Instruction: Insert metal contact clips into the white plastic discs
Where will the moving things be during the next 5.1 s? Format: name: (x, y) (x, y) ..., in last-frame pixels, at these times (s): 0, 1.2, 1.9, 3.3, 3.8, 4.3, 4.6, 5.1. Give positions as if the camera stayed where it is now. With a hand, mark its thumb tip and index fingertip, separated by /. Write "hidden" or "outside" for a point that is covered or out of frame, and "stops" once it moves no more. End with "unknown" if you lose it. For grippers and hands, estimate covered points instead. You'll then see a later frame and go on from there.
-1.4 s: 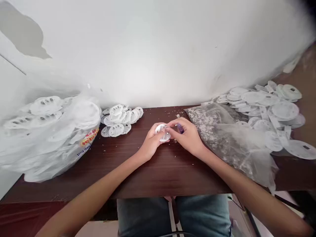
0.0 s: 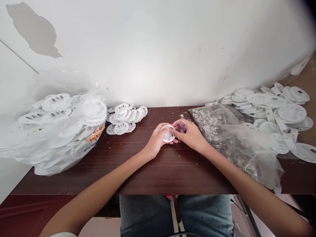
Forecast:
white plastic disc with slots: (168, 134) (168, 135) (169, 135) (175, 147) stops
small purple-handled screwdriver: (183, 128) (182, 128) (183, 126) (194, 133) (193, 133) (195, 131) (195, 132) (194, 128)
left hand: (171, 125)/(172, 127) (174, 127)/(171, 127) (173, 128)/(172, 125) (179, 141)/(184, 145) stops
right hand: (172, 131)/(172, 128) (172, 129)/(172, 129) (172, 127)/(174, 126) (202, 115)/(199, 138) (198, 119)/(196, 138) (203, 116)/(198, 136) (204, 116)/(199, 135) (202, 114)/(198, 132)

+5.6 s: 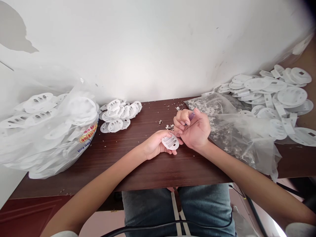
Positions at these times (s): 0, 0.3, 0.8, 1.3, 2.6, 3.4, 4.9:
white plastic disc with slots: (170, 142) (170, 142) (170, 142) (169, 141) (170, 142) (158, 124) (158, 121)
small purple-handled screwdriver: (188, 120) (187, 121) (186, 123) (189, 123) (187, 127) (170, 125) (169, 121)
left hand: (174, 136)/(179, 139) (174, 136)/(179, 139) (173, 136)/(177, 140) (172, 134)/(178, 138) (173, 135)/(176, 140) (155, 117)/(160, 114) (162, 119)/(161, 118)
right hand: (194, 106)/(192, 125) (194, 106)/(192, 125) (191, 112)/(188, 129) (202, 101)/(193, 126) (194, 111)/(189, 131) (160, 126)/(168, 131) (169, 123)/(170, 124)

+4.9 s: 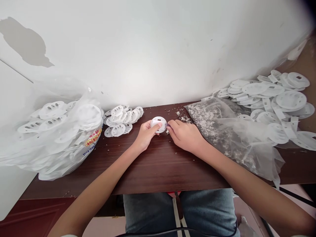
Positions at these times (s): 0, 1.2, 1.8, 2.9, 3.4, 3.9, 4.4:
white plastic disc with slots: (159, 125) (160, 126) (160, 128) (166, 130) (169, 133) (171, 135) (171, 136)
small purple-handled screwdriver: (170, 126) (170, 127) hidden (187, 119) (186, 120) (178, 124) (176, 128)
left hand: (162, 123)/(162, 123) (165, 126)/(164, 130) (165, 128)/(161, 136) (164, 133)/(170, 129) (166, 135)/(173, 130) (168, 137)/(174, 133) (168, 138)/(173, 133)
right hand: (169, 128)/(171, 128) (171, 129)/(174, 131) (172, 131)/(170, 132) (187, 120)/(187, 121) (186, 121)/(185, 123) (174, 125)/(176, 127) (174, 128)/(174, 130)

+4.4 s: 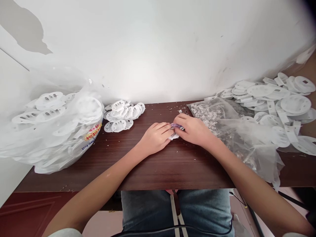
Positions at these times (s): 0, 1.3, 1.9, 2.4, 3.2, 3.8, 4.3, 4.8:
left hand: (170, 136)/(175, 132) (170, 136)/(171, 129) (169, 135)/(170, 130) (169, 137)/(172, 132) (169, 136)/(172, 132) (166, 132)/(173, 124) (168, 125)/(170, 120) (172, 131)/(172, 130)
right hand: (177, 126)/(176, 128) (175, 127)/(176, 126) (172, 129)/(170, 129) (174, 131)/(172, 131) (174, 130)/(171, 130) (174, 126)/(178, 127) (173, 129)/(177, 129) (172, 132)/(174, 132)

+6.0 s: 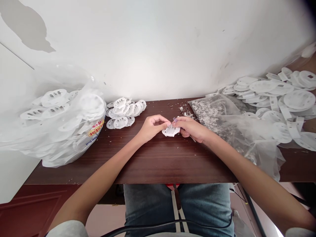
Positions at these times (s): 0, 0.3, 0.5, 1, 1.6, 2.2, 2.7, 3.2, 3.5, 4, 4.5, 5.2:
white plastic disc with slots: (171, 130) (171, 130) (170, 130) (170, 131) (171, 125) (170, 128) (170, 128) (173, 127) (161, 113) (162, 114) (164, 116) (164, 117)
left hand: (172, 125)/(169, 124) (171, 124)/(170, 121) (170, 124)/(170, 122) (171, 125)/(170, 123) (164, 123)/(168, 115) (168, 127)/(169, 125) (166, 127)/(170, 125) (167, 129)/(173, 127) (166, 118)/(163, 115) (167, 119)/(164, 114) (169, 122)/(166, 118) (169, 121)/(166, 117)

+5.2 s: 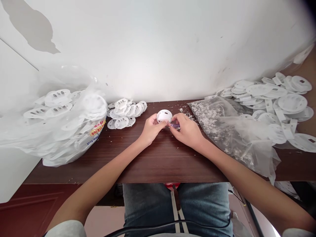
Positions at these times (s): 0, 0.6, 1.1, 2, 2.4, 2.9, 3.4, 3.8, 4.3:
left hand: (170, 122)/(167, 118) (171, 122)/(168, 118) (171, 122)/(167, 118) (167, 118)/(165, 114) (168, 118)/(163, 113) (168, 119)/(162, 119) (169, 123)/(165, 126) (169, 124)/(165, 126) (167, 119)/(161, 120)

